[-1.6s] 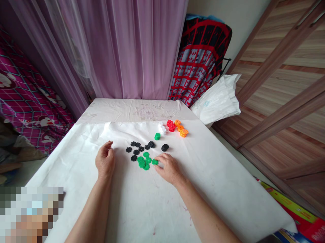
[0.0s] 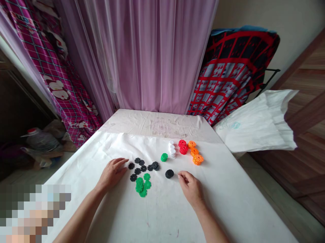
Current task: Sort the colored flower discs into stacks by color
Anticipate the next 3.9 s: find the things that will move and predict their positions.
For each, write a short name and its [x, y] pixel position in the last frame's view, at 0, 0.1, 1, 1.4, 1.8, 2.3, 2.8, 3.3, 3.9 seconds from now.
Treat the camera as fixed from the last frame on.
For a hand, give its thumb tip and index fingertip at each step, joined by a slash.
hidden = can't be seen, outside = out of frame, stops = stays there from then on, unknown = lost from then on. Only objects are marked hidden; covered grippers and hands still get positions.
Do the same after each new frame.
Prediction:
green flower disc: [147, 177] [147, 177] [147, 177] [146, 176] [166, 156] [164, 156] [164, 156] [164, 156] hidden
green flower disc: [148, 184] [148, 184] [148, 184] [148, 184] [148, 184] [148, 184] [147, 186] [149, 187] [166, 155]
right hand: [180, 176]/[177, 176] [180, 176]/[177, 176] [153, 183]/[150, 180] [147, 178]/[147, 173] [168, 158]/[169, 152] [164, 165]/[161, 165] [150, 190]/[146, 180] [150, 191]/[148, 178] [167, 156]/[168, 147]

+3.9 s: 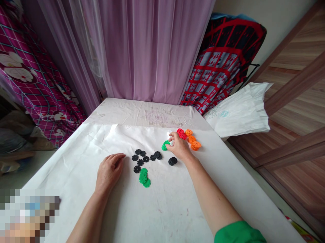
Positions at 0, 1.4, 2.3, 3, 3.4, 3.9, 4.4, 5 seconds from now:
small bunch of green flower discs: [144, 176] [166, 147] [166, 146] [166, 146] hidden hidden hidden hidden
green flower disc: [147, 183] [147, 183] [147, 183] [165, 155] [167, 143] [166, 144] [166, 144] hidden
green flower disc: hidden [148, 167] [148, 167] [148, 167] [148, 167] [148, 167] [156, 160] [167, 144]
right hand: [168, 145]/[168, 136] [164, 155]/[164, 152] [163, 164]/[162, 166] [163, 159]/[164, 154] [166, 145]/[168, 141] [151, 169]/[149, 164] [156, 163]/[157, 158] [168, 147]/[168, 143]

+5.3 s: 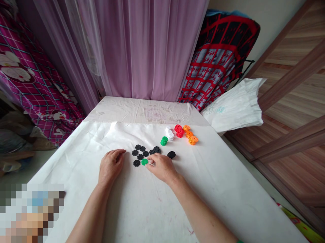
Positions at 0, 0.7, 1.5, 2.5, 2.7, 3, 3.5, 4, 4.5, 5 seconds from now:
green flower disc: [145, 162] [152, 156] [165, 139] stops
black flower disc: [156, 149] [156, 149] [156, 149] [156, 149] [157, 161] [157, 161] [172, 153] stops
black flower disc: [137, 163] [137, 163] [137, 163] [144, 171] stops
left hand: [122, 154]/[125, 152] [122, 154]/[126, 152] [122, 154]/[125, 151] [140, 154]/[140, 146] [125, 155]/[125, 147] [126, 155]/[127, 148] stops
right hand: [148, 165]/[147, 162] [154, 159]/[154, 155] [158, 146]/[152, 143] [164, 169]/[161, 162] [158, 167]/[158, 162] [159, 167]/[158, 162] [173, 157]/[173, 153] [172, 158]/[173, 155] [156, 166]/[157, 162] [159, 164]/[160, 158]

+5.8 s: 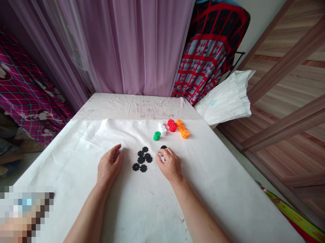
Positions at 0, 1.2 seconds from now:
black flower disc: [148, 158] [164, 149]
right hand: [159, 155]/[157, 154] [164, 150]/[166, 145]

